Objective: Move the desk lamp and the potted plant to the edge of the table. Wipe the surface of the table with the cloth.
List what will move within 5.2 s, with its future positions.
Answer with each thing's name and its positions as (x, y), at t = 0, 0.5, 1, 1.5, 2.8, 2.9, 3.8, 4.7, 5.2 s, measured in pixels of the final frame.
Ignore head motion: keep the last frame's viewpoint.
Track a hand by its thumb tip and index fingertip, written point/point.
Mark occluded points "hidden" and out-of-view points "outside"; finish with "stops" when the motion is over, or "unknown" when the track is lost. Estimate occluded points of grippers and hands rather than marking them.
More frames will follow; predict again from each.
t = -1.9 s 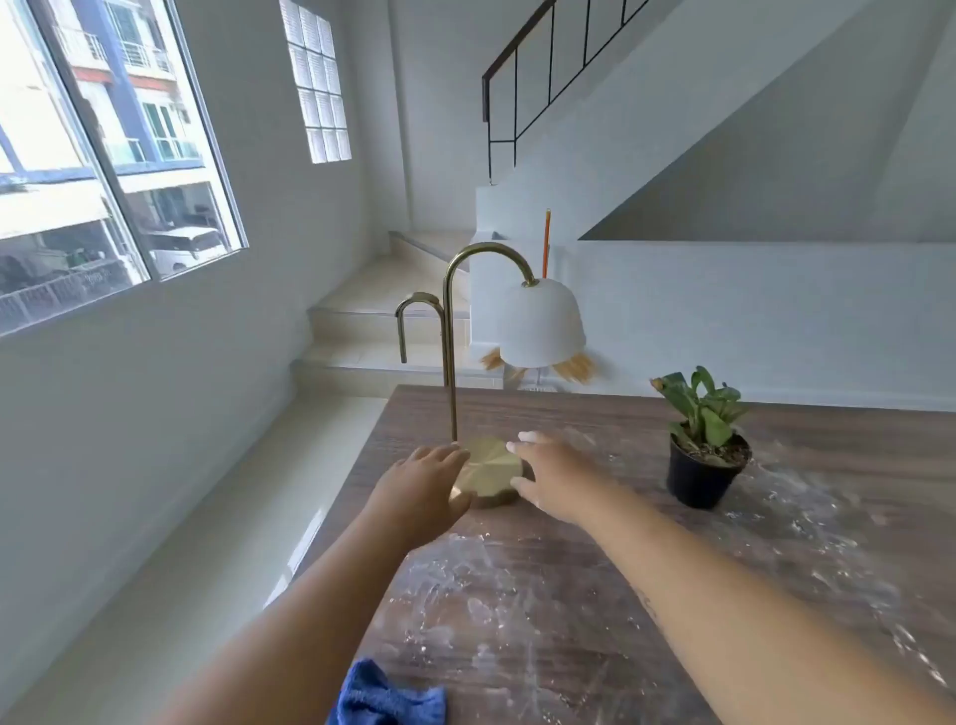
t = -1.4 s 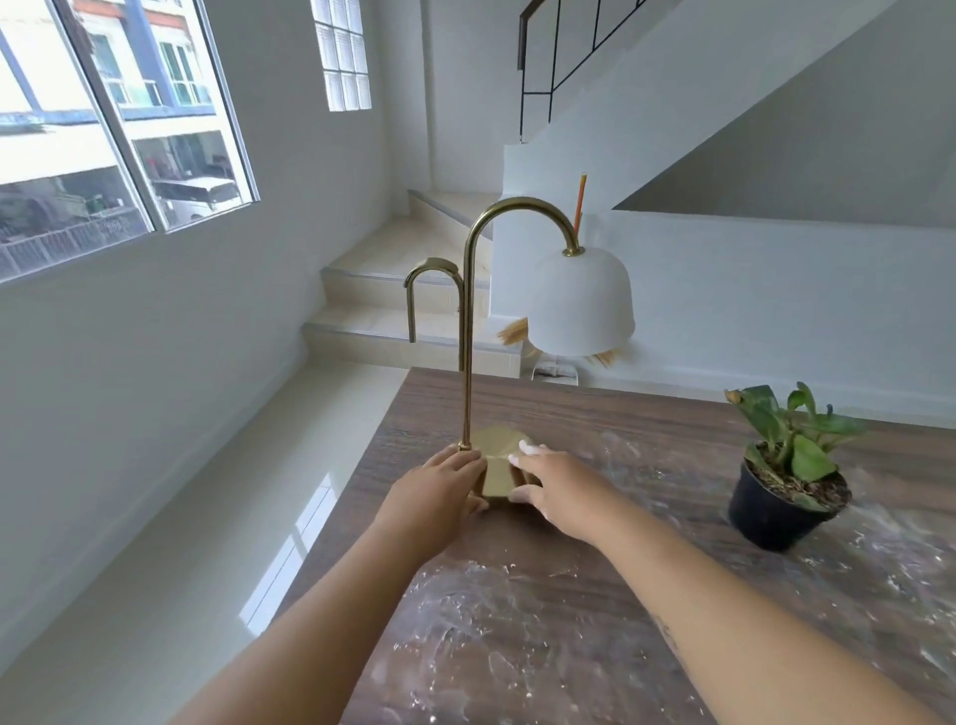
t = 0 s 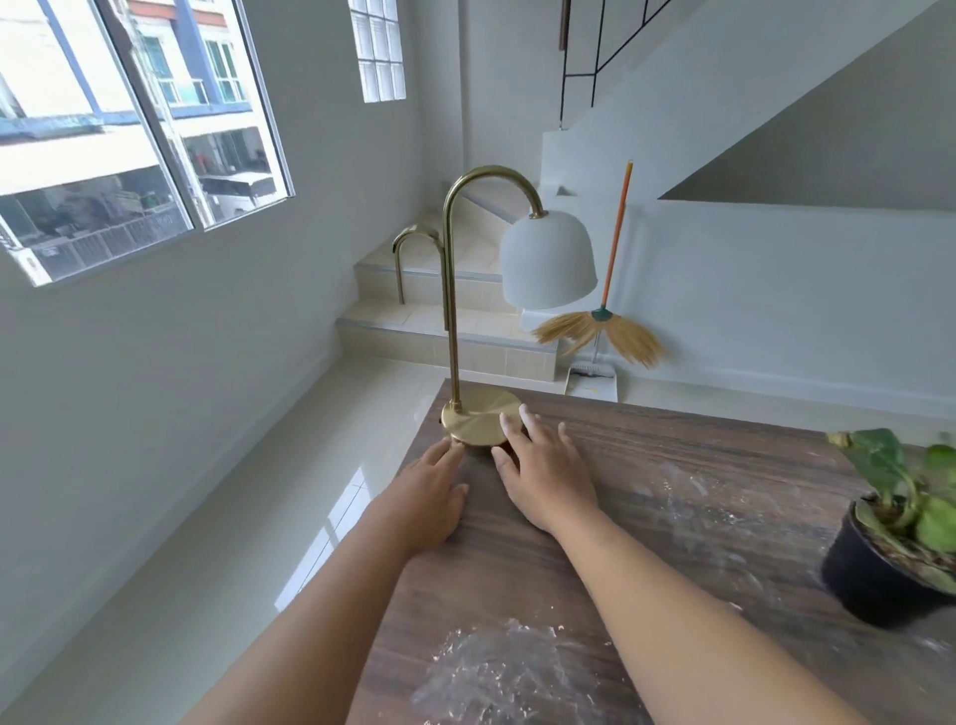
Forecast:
green plant in black pot: (896, 538) (896, 538) (896, 538) (896, 538) (596, 425) (585, 417) (461, 442) (455, 452) (455, 452)
left hand: (467, 479)/(466, 432) (502, 514)/(486, 448) (698, 606)/(676, 510) (918, 618)/(869, 547) (573, 454)/(583, 440) (559, 451)/(568, 430) (434, 473)/(441, 465) outside outside
right hand: (497, 446)/(506, 413) (540, 487)/(547, 437) (779, 608)/(764, 542) outside (627, 458)/(633, 467) (612, 443)/(619, 452) (479, 473)/(485, 476) outside outside

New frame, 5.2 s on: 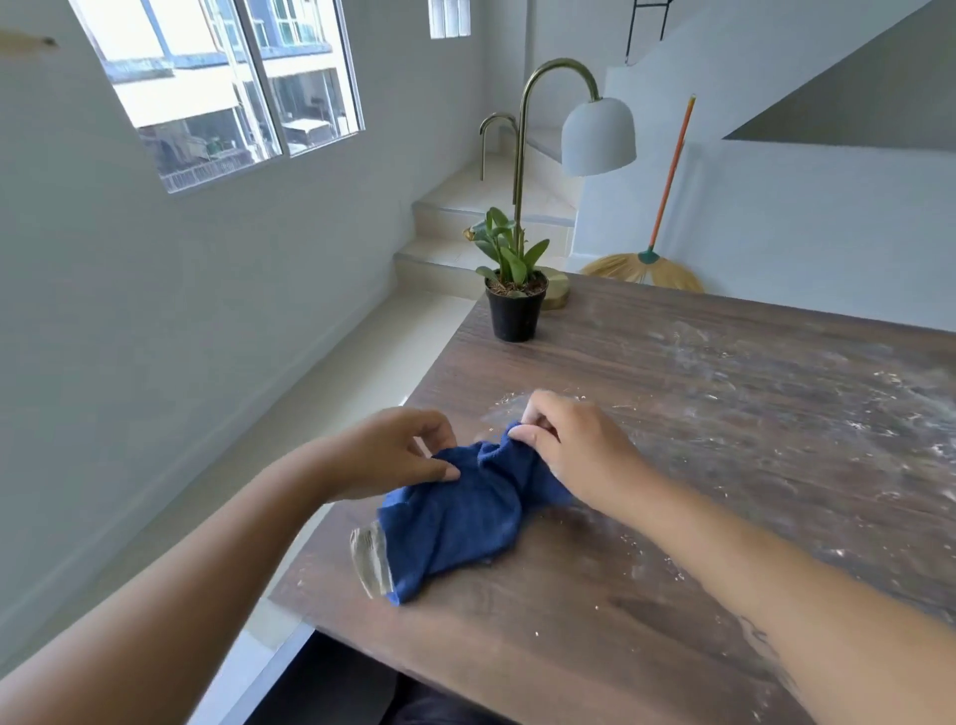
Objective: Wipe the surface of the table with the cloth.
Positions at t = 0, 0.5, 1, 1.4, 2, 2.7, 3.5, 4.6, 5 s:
blue cloth: (460, 508) (645, 470) (719, 463) (807, 491) outside outside outside outside outside
left hand: (457, 470)/(449, 462) (656, 399)/(642, 405) (744, 396)/(732, 402) (820, 414)/(809, 421) (867, 527)/(862, 523) (890, 621)/(892, 584) (902, 622)/(892, 584) (873, 483)/(857, 443) (875, 484)/(859, 443)
right hand: (514, 426)/(529, 438) (704, 397)/(724, 425) (785, 407)/(815, 438) (877, 432)/(871, 412) outside outside outside outside outside

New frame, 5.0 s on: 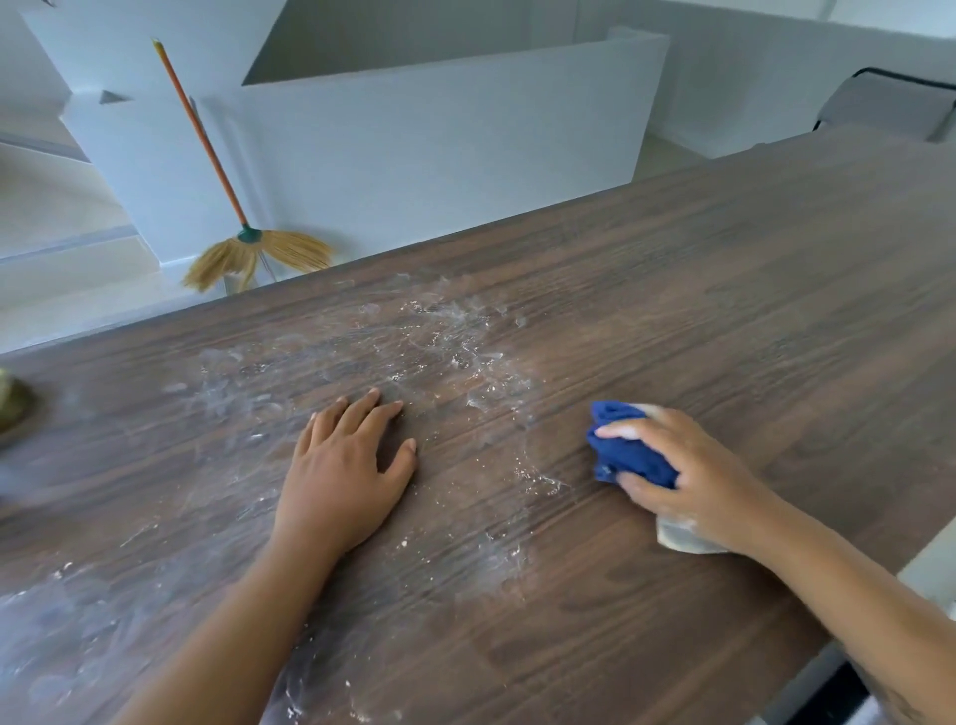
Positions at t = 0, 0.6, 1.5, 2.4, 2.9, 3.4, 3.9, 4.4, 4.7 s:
blue cloth: (630, 451) (600, 389) (541, 348) (446, 286) (408, 271) (378, 251) (390, 258) (450, 302) (480, 337)
left hand: (411, 441)/(395, 400) (414, 441)/(398, 403) (366, 393)/(350, 362) stops
right hand: (618, 481)/(597, 436) (586, 407)/(581, 369) (525, 360)/(528, 320) (440, 293)/(434, 264) (403, 281)/(394, 257) (371, 261)/(367, 239) (369, 274)/(385, 255) (434, 311)/(433, 303) (466, 353)/(466, 338)

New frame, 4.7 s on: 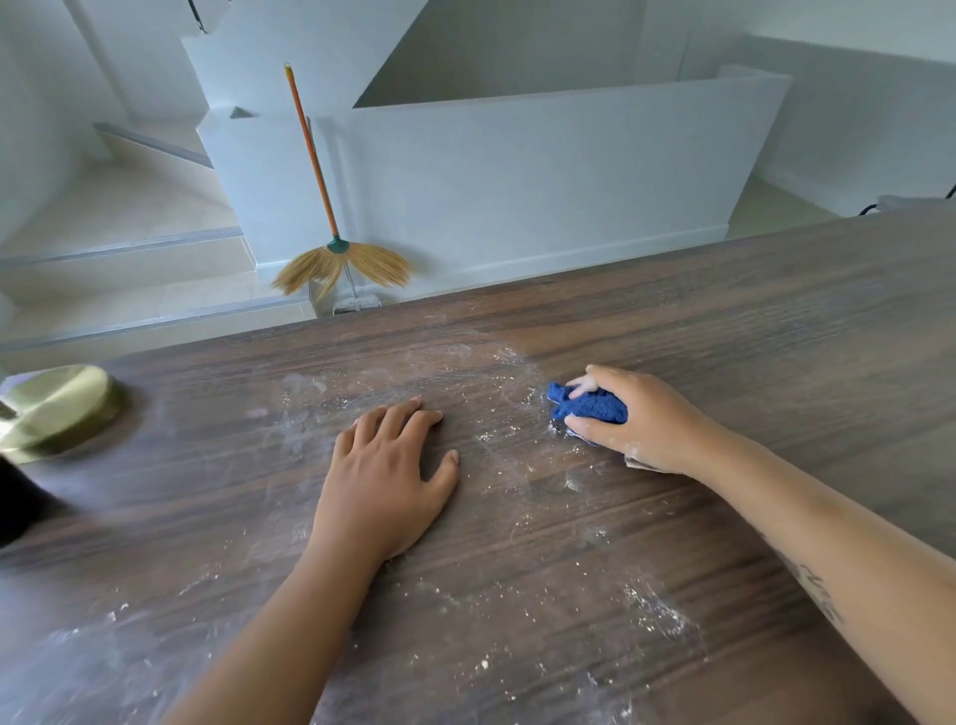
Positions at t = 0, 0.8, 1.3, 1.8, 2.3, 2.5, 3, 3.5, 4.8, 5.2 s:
blue cloth: (590, 407) (616, 469) (659, 505) (646, 541) (737, 534) (759, 553) (724, 569) (723, 615) outside outside
left hand: (453, 454)/(438, 416) (451, 462)/(442, 426) (413, 566)/(400, 492) (416, 563)/(404, 496) (415, 564)/(403, 498) (415, 563)/(403, 498) (417, 565)/(405, 501) (419, 565)/(402, 500) (336, 620)/(329, 552) (332, 622)/(324, 556)
right hand: (570, 422)/(572, 405) (601, 489)/(585, 463) (633, 525)/(618, 490) (607, 579)/(607, 477) (730, 485)/(704, 465) (759, 479)/(750, 449) (699, 571)/(673, 530) (677, 594)/(646, 554) outside outside/(568, 711)

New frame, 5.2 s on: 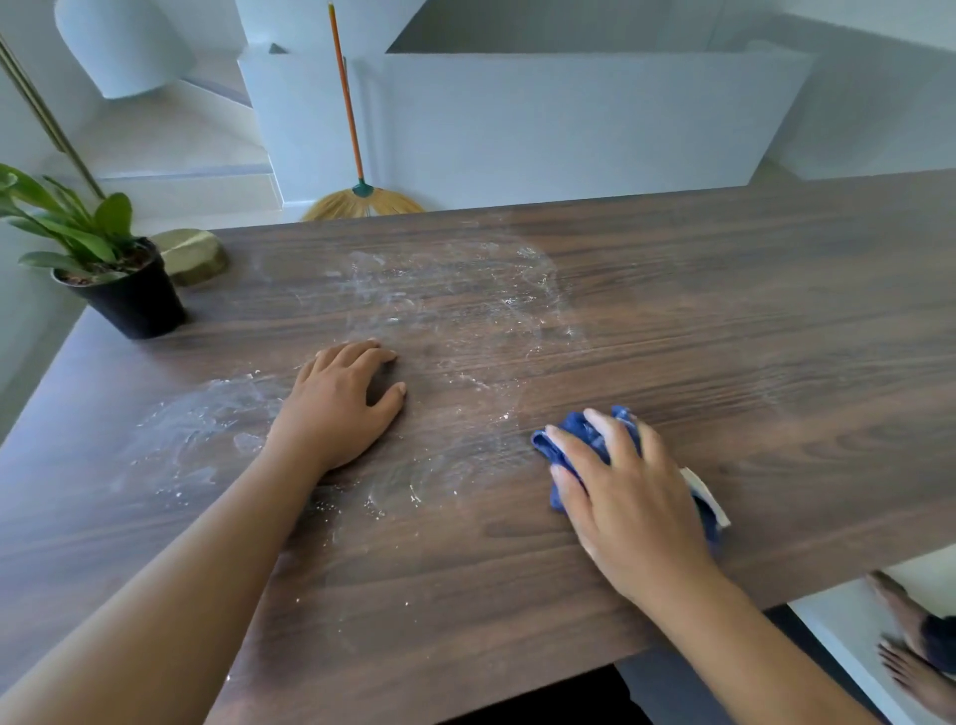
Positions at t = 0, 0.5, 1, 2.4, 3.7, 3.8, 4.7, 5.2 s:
blue cloth: (609, 456) (549, 395) (563, 360) (550, 302) (544, 261) (535, 244) (507, 210) (494, 217)
left hand: (403, 384)/(394, 353) (403, 383)/(393, 353) (404, 383)/(394, 353) (434, 324)/(426, 291) (430, 278)/(417, 248) stops
right hand: (564, 467)/(559, 432) (510, 399)/(503, 385) (532, 365)/(521, 356) (529, 302)/(518, 299) (534, 261)/(521, 251) (524, 238)/(516, 230) (499, 205)/(489, 202) (481, 212)/(470, 210)

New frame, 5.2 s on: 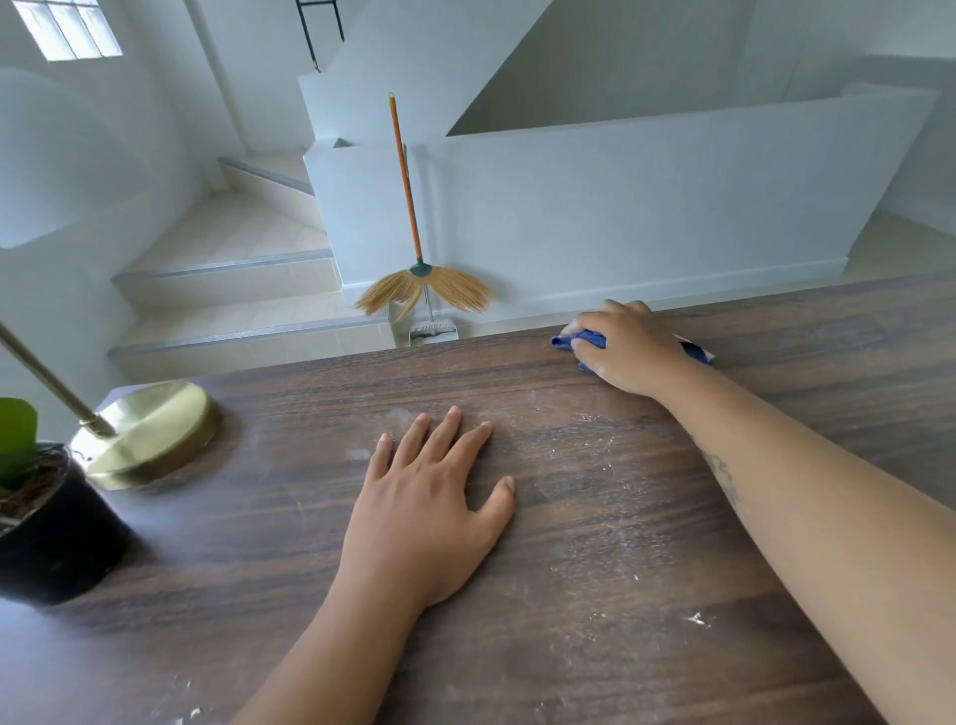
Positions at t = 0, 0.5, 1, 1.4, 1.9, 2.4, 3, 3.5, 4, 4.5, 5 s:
blue cloth: (597, 342) (618, 403) (692, 520) outside outside outside (630, 540) (593, 485) (586, 490) (501, 440) (467, 368)
left hand: (510, 472)/(488, 406) (508, 474)/(487, 414) (527, 586)/(515, 493) (416, 702)/(403, 574) (380, 706)/(366, 588) (380, 695)/(365, 587) (372, 705)/(364, 587) (371, 698)/(362, 588) (367, 646)/(350, 540) (321, 543)/(302, 467) (320, 541)/(303, 471)
right hand: (577, 336)/(560, 332) (583, 402)/(573, 406) (643, 519)/(634, 523) (696, 715)/(682, 686) outside outside (597, 539)/(590, 497) (571, 491)/(555, 452) (566, 495)/(539, 460) (474, 445)/(459, 420) (437, 374)/(436, 353)

